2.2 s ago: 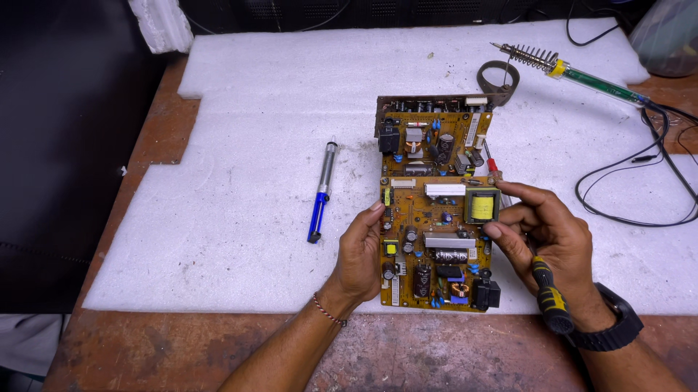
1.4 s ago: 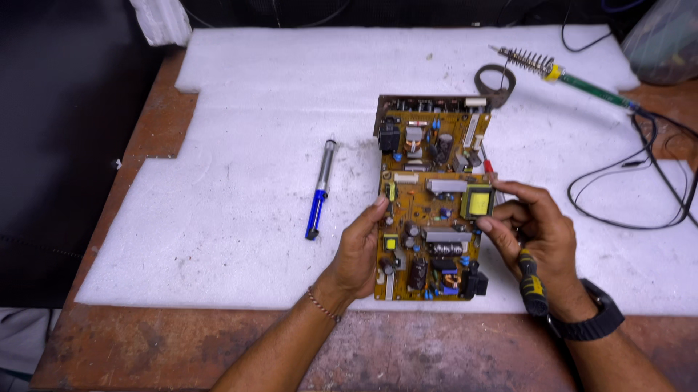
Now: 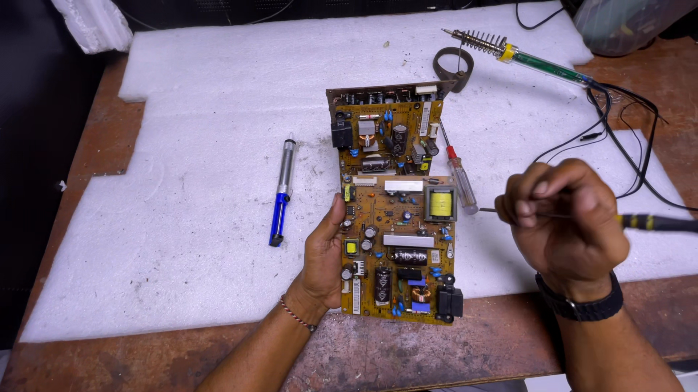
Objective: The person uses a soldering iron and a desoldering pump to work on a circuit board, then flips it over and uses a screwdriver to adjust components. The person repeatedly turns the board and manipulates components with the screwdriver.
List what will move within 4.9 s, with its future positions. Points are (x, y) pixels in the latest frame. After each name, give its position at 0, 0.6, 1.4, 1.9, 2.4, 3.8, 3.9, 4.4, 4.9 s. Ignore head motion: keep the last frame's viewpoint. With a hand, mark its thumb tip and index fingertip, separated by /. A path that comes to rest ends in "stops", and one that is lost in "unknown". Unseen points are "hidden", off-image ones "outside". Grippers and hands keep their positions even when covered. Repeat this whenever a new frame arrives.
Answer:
brown circuit board with large yellow transformer: (400, 246) (396, 250) (390, 260) (399, 263) (398, 247) stops
black and yellow screwdriver: (619, 221) (614, 223) (622, 219) (642, 194) (575, 188) (567, 191) (569, 193) (546, 180) (537, 175)
left hand: (339, 202)/(388, 197) (336, 203)/(385, 201) (339, 206)/(386, 206) (342, 214)/(383, 211) (342, 242)/(385, 225) (354, 217)/(364, 227) (388, 233)/(375, 230) (386, 225)/(368, 226) (385, 231)/(374, 230)
right hand: (579, 204)/(545, 204) (542, 242)/(536, 216) (583, 227)/(514, 230) (590, 201)/(542, 224) (520, 195)/(492, 211) (513, 188)/(483, 206) (515, 189)/(484, 208) (497, 180)/(473, 198) (496, 181)/(472, 200)

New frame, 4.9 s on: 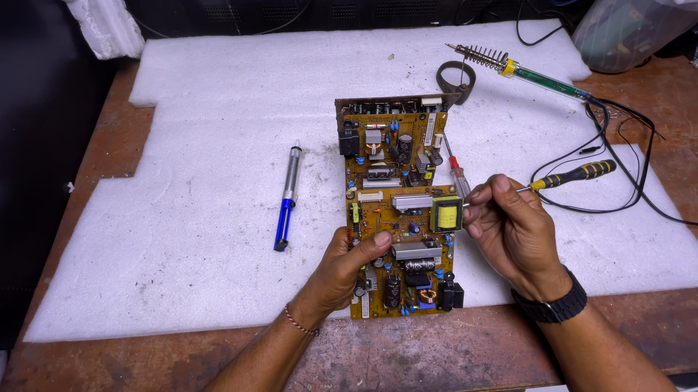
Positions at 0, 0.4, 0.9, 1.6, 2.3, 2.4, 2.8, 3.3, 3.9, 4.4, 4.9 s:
brown circuit board with large yellow transformer: (404, 252) (400, 248) (400, 247) (396, 237) (427, 237) (430, 238) (436, 250) (432, 260) (402, 237) (393, 245) (363, 248)
black and yellow screwdriver: (540, 184) (552, 189) (551, 194) (562, 238) (466, 271) (473, 282) (481, 282) (501, 291) (462, 286) (463, 323) (558, 221)
left hand: (393, 235)/(381, 234) (389, 226)/(376, 229) (380, 224)/(366, 229) (384, 234)/(384, 255) (421, 271)/(424, 269) (424, 274)/(424, 276) (424, 276)/(433, 238) (416, 281)/(429, 254) (369, 229)/(319, 190) (429, 294)/(409, 236) (374, 264)/(356, 216)
right hand: (500, 189)/(476, 207) (505, 185)/(476, 205) (504, 191)/(475, 211) (523, 207)/(492, 219) (450, 233)/(468, 211) (454, 235)/(473, 214) (457, 240)/(481, 221) (460, 277)/(484, 246) (431, 261)/(451, 253) (423, 305)/(424, 272) (515, 240)/(503, 232)

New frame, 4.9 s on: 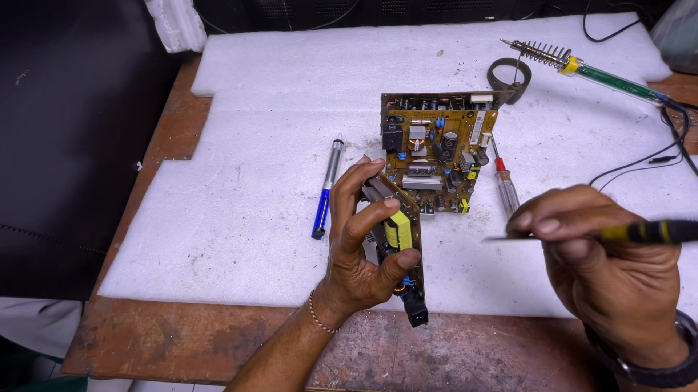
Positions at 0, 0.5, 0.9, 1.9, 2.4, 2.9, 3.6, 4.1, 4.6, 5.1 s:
brown circuit board with large yellow transformer: (401, 242) (400, 235) (402, 244) (410, 243) (405, 242) (367, 244) (366, 245) (361, 257) (360, 263) (378, 259)
black and yellow screwdriver: (616, 233) (604, 212) (559, 179) (532, 157) (572, 134) (507, 170) (465, 190) (411, 207) (426, 223) (464, 204)
left hand: (411, 258)/(396, 210) (416, 269)/(404, 224) (425, 281)/(418, 235) (424, 283)/(423, 241) (419, 277)/(413, 230) (363, 248)/(362, 205) (358, 245)/(360, 208) (322, 221)/(351, 190) (334, 231)/(359, 203) (380, 239)/(385, 204)
right hand: (564, 249)/(552, 240) (536, 226)/(531, 217) (513, 217)/(500, 204) (491, 202)/(484, 197) (533, 184)/(514, 174) (479, 219)/(464, 207) (441, 241)/(435, 231) (425, 237)/(415, 230) (416, 242)/(406, 226) (429, 224)/(417, 213)

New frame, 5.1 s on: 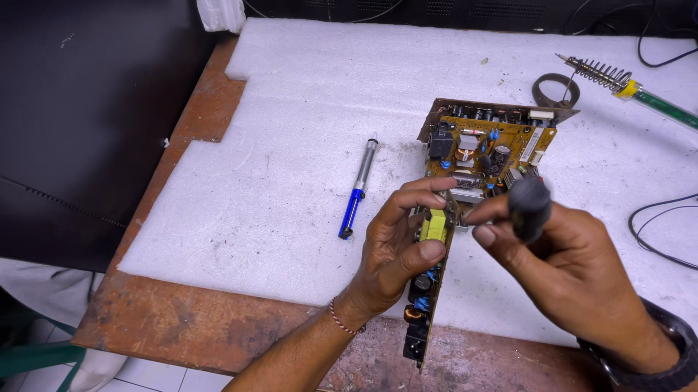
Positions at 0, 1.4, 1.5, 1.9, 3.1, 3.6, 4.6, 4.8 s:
brown circuit board with large yellow transformer: (433, 272) (449, 267) (449, 267) (449, 263) (411, 265) (416, 265) (414, 270) (422, 273)
black and yellow screwdriver: (527, 223) (564, 213) (565, 205) (525, 181) (480, 237) (447, 275) (488, 232) (485, 227)
left hand: (438, 251)/(444, 214) (470, 279)/(455, 223) (470, 279)/(456, 223) (469, 273)/(456, 219) (380, 212)/(417, 191) (389, 220)/(424, 199) (393, 222)/(442, 198) (410, 231)/(442, 190)
right hand: (485, 240)/(471, 227) (493, 242)/(492, 231) (491, 241)/(489, 235) (487, 235)/(488, 234) (472, 247)/(444, 221) (459, 273)/(433, 222) (485, 246)/(466, 205) (460, 247)/(467, 225)

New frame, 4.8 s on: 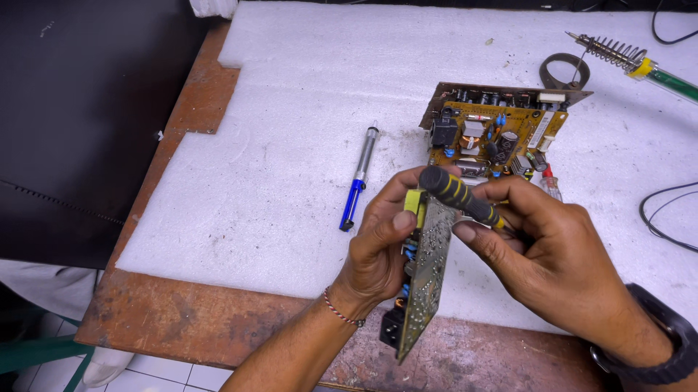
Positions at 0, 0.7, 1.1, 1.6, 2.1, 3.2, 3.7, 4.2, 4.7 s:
brown circuit board with large yellow transformer: (425, 267) (449, 249) (477, 220) (485, 226) (484, 230) (475, 220) (442, 253) (430, 240) (437, 247)
black and yellow screwdriver: (491, 218) (496, 252) (568, 200) (573, 194) (560, 199) (561, 231) (496, 296) (489, 285) (492, 283)
left hand: (411, 224)/(445, 180) (457, 229)/(433, 176) (435, 206)/(413, 156) (438, 239)/(459, 216) (444, 247)/(470, 223) (445, 213)/(403, 152) (419, 224)/(445, 177) (379, 206)/(484, 190) (400, 215)/(491, 196)
right hand: (464, 239)/(472, 216) (474, 288)/(471, 258) (533, 236)/(525, 229) (546, 230)/(532, 217) (535, 227)/(518, 225) (524, 262)/(517, 238) (497, 312)/(485, 300) (498, 285)/(486, 271) (501, 281)/(487, 267)

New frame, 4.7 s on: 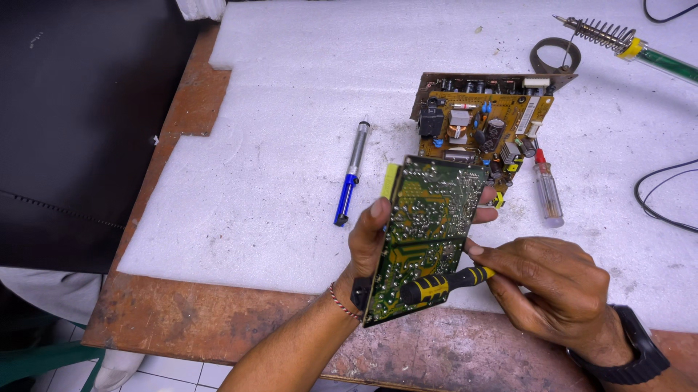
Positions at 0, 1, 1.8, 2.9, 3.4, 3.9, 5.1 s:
brown circuit board with large yellow transformer: (425, 240) (456, 248) (468, 239) (467, 187) (479, 205) (479, 207) (466, 189)
black and yellow screwdriver: (480, 273) (548, 237) (559, 206) (564, 179) (545, 183) (543, 182) (618, 210)
left hand: (386, 210)/(477, 187) (460, 295)/(453, 225) (457, 237)/(450, 196) (446, 251)/(462, 240) (459, 295)/(473, 262) (461, 297)/(480, 258) (406, 180)/(455, 191)
right hand: (489, 271)/(475, 258) (525, 251)/(514, 231) (546, 236)/(526, 244) (563, 190)/(531, 190) (547, 202)/(516, 214) (548, 204)/(517, 203) (583, 241)/(550, 209)

